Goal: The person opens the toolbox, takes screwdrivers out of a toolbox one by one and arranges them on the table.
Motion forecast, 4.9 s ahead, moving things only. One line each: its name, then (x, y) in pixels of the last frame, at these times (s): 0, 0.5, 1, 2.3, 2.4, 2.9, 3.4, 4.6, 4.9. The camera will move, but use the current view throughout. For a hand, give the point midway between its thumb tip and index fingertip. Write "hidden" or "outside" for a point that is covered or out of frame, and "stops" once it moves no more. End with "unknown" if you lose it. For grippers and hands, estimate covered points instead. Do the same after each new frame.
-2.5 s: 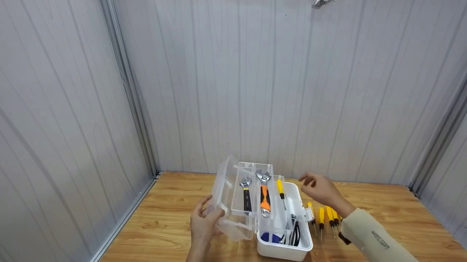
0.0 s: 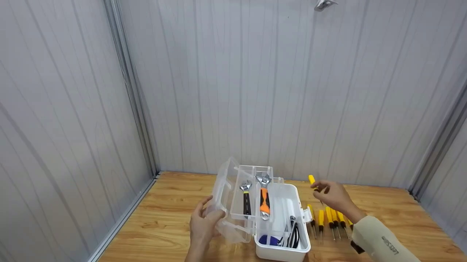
yellow-handled screwdriver: hidden (340, 193) (359, 206) (370, 219) (369, 219) (370, 218) (369, 225) stops

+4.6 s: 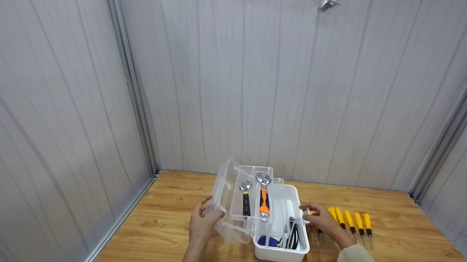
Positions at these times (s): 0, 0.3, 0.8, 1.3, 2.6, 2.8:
left hand: (215, 202) (215, 202) (211, 198) (210, 197) (226, 190) (227, 189)

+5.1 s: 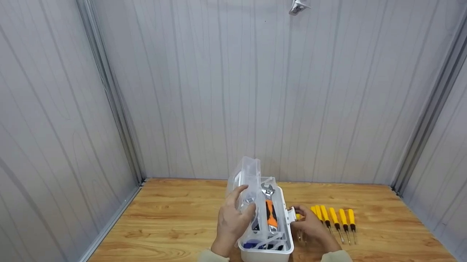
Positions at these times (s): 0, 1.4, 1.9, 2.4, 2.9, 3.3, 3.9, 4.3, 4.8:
left hand: (248, 193) (280, 206) (287, 214) (290, 222) (289, 220) (254, 213) (249, 214) stops

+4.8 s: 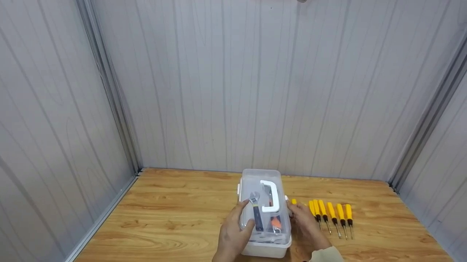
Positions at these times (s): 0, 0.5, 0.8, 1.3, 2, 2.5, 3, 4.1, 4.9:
left hand: (248, 208) (249, 208) (248, 208) (249, 208) (243, 205) (242, 204) (242, 203) (237, 203) (235, 204)
right hand: (284, 203) (280, 203) (280, 203) (281, 202) (281, 193) (281, 194) (282, 194) (283, 192) (276, 177)

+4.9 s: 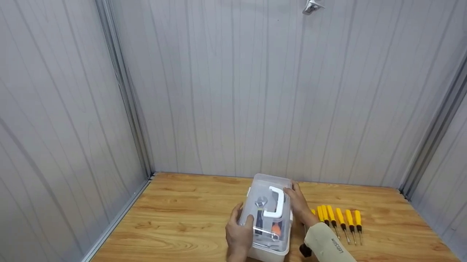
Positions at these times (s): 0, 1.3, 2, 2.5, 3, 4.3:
left hand: (244, 207) (235, 217) (243, 222) (238, 220) (231, 215) (231, 209)
right hand: (284, 182) (289, 186) (291, 187) (294, 189) (293, 193) (290, 186)

